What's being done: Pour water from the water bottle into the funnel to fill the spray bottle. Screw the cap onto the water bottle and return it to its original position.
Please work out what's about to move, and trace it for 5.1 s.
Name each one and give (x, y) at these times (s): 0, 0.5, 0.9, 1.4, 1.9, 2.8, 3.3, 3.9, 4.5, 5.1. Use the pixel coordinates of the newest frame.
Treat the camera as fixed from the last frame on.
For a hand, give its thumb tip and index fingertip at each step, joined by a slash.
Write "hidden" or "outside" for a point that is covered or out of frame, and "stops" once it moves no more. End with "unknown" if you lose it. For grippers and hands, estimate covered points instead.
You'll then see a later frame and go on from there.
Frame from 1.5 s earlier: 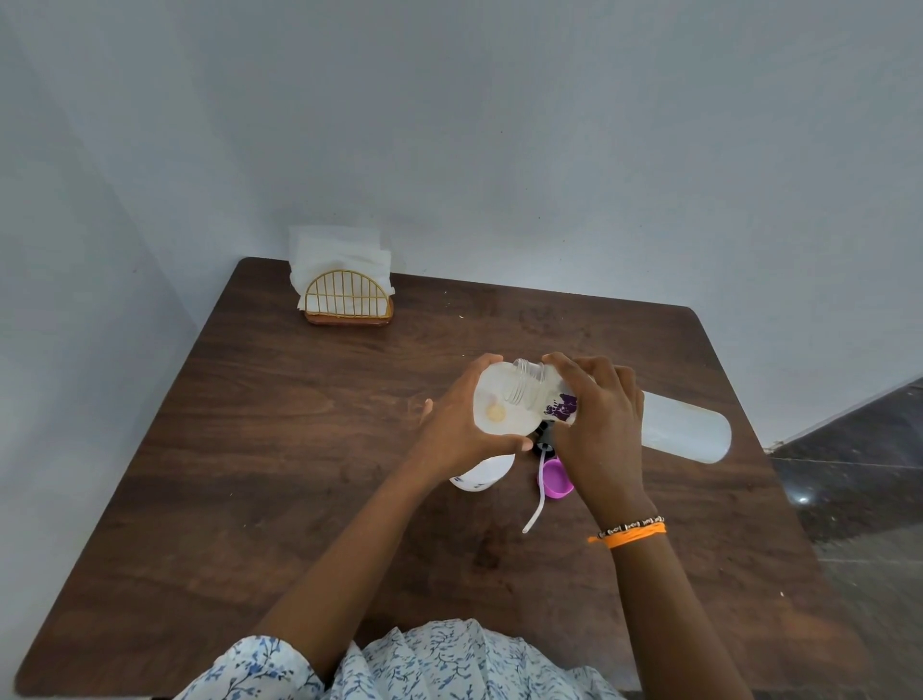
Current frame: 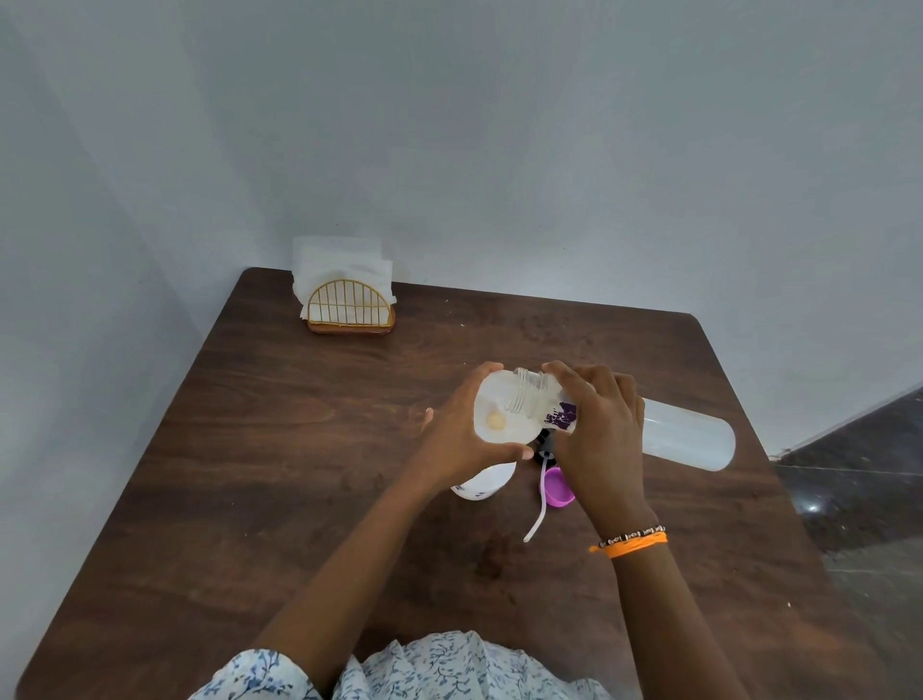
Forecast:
clear water bottle with purple label: (626, 420) (626, 417) (628, 418) (628, 419) (628, 420) (625, 420) (619, 421) (596, 385) (593, 216) (539, 225)
left hand: (535, 446)/(501, 366) (535, 446)/(501, 365) (536, 447)/(502, 366) (538, 446)/(503, 366) (536, 448)/(501, 368) (537, 451)/(507, 370) (537, 451)/(507, 367) (542, 455)/(509, 367) (557, 340)/(518, 242) (559, 289)/(514, 232)
right hand: (564, 430)/(552, 370) (563, 429)/(552, 368) (564, 430)/(554, 368) (561, 427)/(555, 369) (566, 429)/(554, 369) (568, 429)/(551, 370) (563, 427)/(552, 364) (547, 387)/(570, 326) (572, 197)/(646, 152) (599, 386)/(581, 377)

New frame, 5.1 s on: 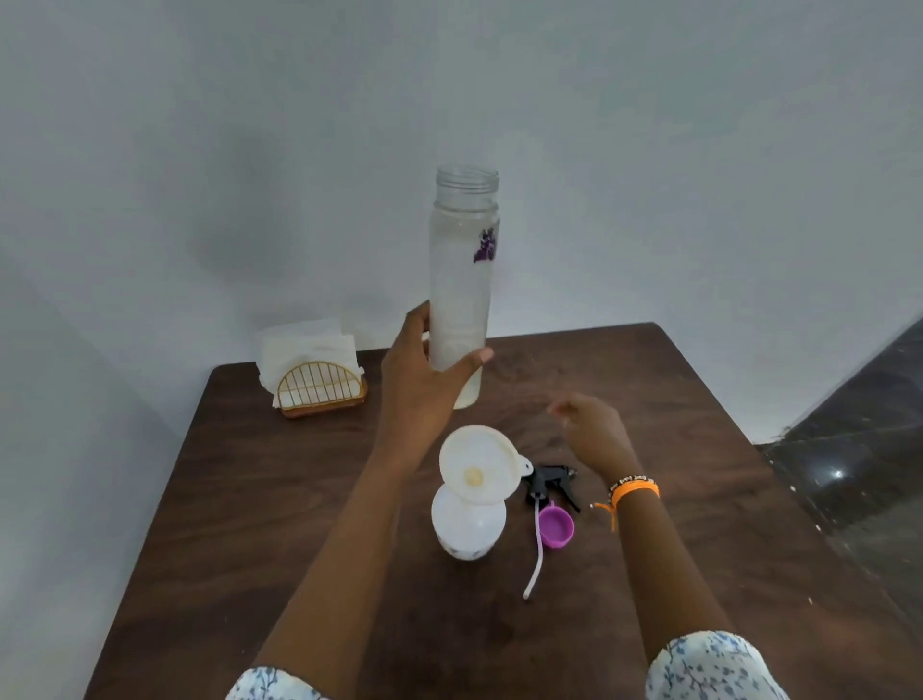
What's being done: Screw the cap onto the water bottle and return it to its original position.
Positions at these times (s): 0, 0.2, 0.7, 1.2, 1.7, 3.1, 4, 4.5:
clear water bottle with purple label: (461, 289) (459, 300) (458, 310) (458, 294) (452, 278) (431, 272) (461, 289) (458, 291)
purple bottle cap: (555, 527) (551, 528) (557, 491) (557, 259) (463, 142) (432, 146) (466, 144) (467, 173)
left hand: (492, 345)/(442, 298) (490, 356)/(439, 310) (486, 364)/(438, 321) (484, 342)/(436, 296) (475, 320)/(430, 272) (459, 305)/(407, 262) (472, 329)/(467, 288) (475, 325)/(445, 279)
right hand: (567, 419)/(549, 413) (558, 533)/(547, 497) (551, 500)/(559, 459) (561, 258)/(562, 254) (468, 168)/(454, 114) (501, 135)/(481, 114) (449, 135)/(425, 114) (443, 166)/(437, 147)

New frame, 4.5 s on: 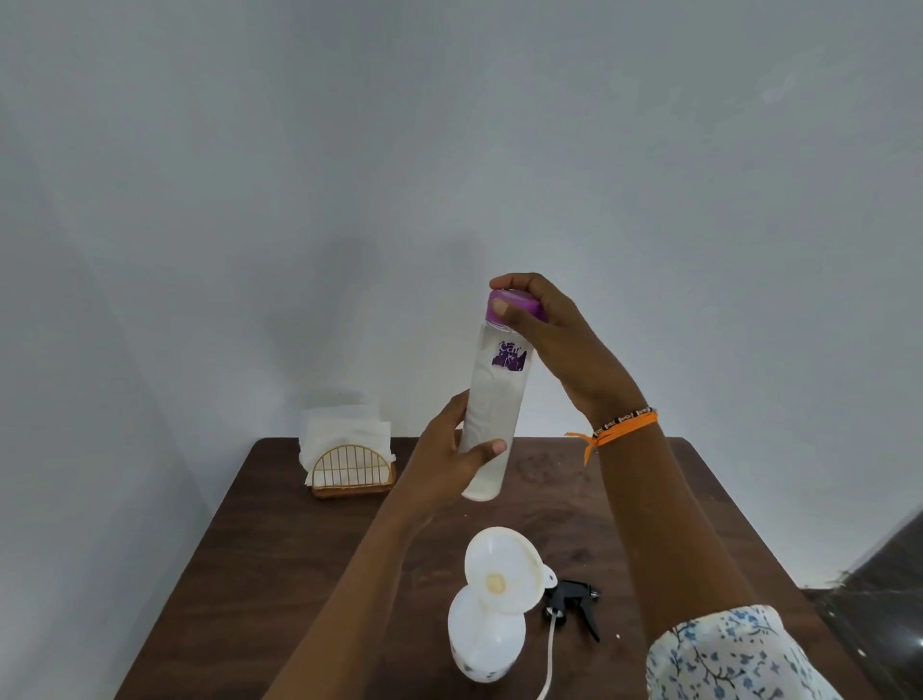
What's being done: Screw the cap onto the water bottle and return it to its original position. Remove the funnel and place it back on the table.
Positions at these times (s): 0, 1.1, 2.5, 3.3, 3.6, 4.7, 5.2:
clear water bottle with purple label: (498, 400) (434, 430) stops
purple bottle cap: (515, 307) (436, 389) stops
white plastic funnel: (505, 570) (505, 570) (501, 570) (532, 559) (531, 559) (504, 504) (487, 457)
left hand: (510, 431)/(486, 386) (431, 463)/(425, 446) (499, 612)/(501, 581) (503, 607)/(497, 577) (502, 606)/(496, 577) (464, 543)/(467, 520) (475, 483)/(468, 463)
right hand: (496, 301)/(491, 285) (427, 405)/(434, 378) (522, 560)/(513, 547) (547, 558)/(536, 541) (546, 557)/(536, 541) (521, 518)/(520, 500) (511, 465)/(497, 447)

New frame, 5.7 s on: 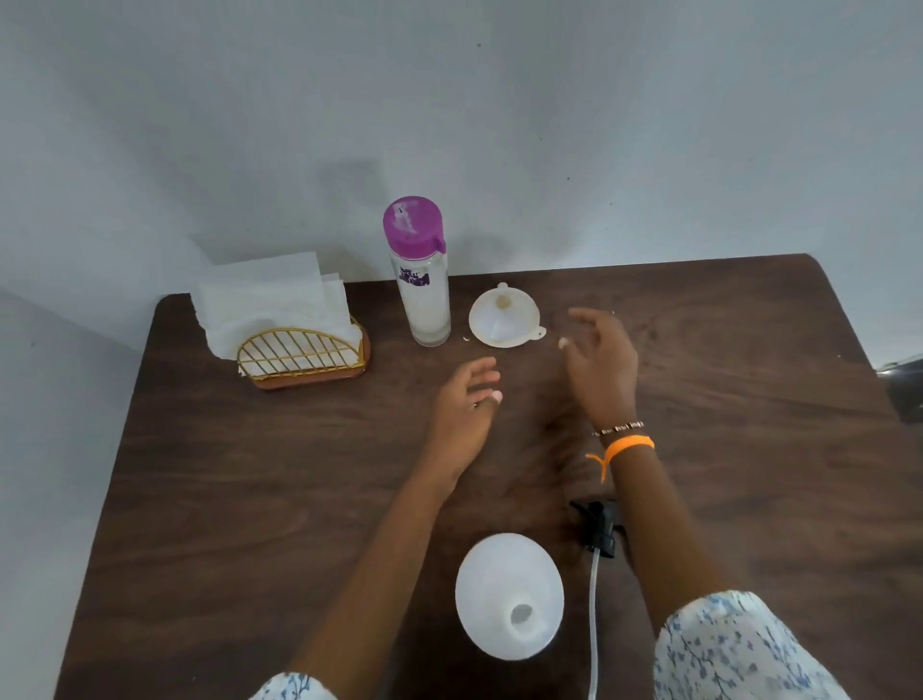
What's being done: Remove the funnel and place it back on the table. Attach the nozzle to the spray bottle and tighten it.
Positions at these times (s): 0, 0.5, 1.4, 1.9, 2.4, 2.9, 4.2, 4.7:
black spray nozzle with white tube: (598, 528) (591, 514) (675, 475) (792, 506) (716, 496) (556, 508) (525, 534) (528, 541)
left hand: (496, 391)/(498, 357) (463, 560)/(486, 529) (541, 638)/(543, 604) (534, 610)/(538, 581) (537, 605)/(540, 576) (544, 630)/(540, 562) (540, 647)/(513, 574) (517, 631)/(517, 559)
right hand: (565, 343)/(570, 314) (601, 528)/(619, 531) (651, 579)/(657, 547) outside/(757, 626) (675, 696)/(689, 633) (544, 622)/(535, 584) (524, 628)/(525, 610) (480, 634)/(548, 627)

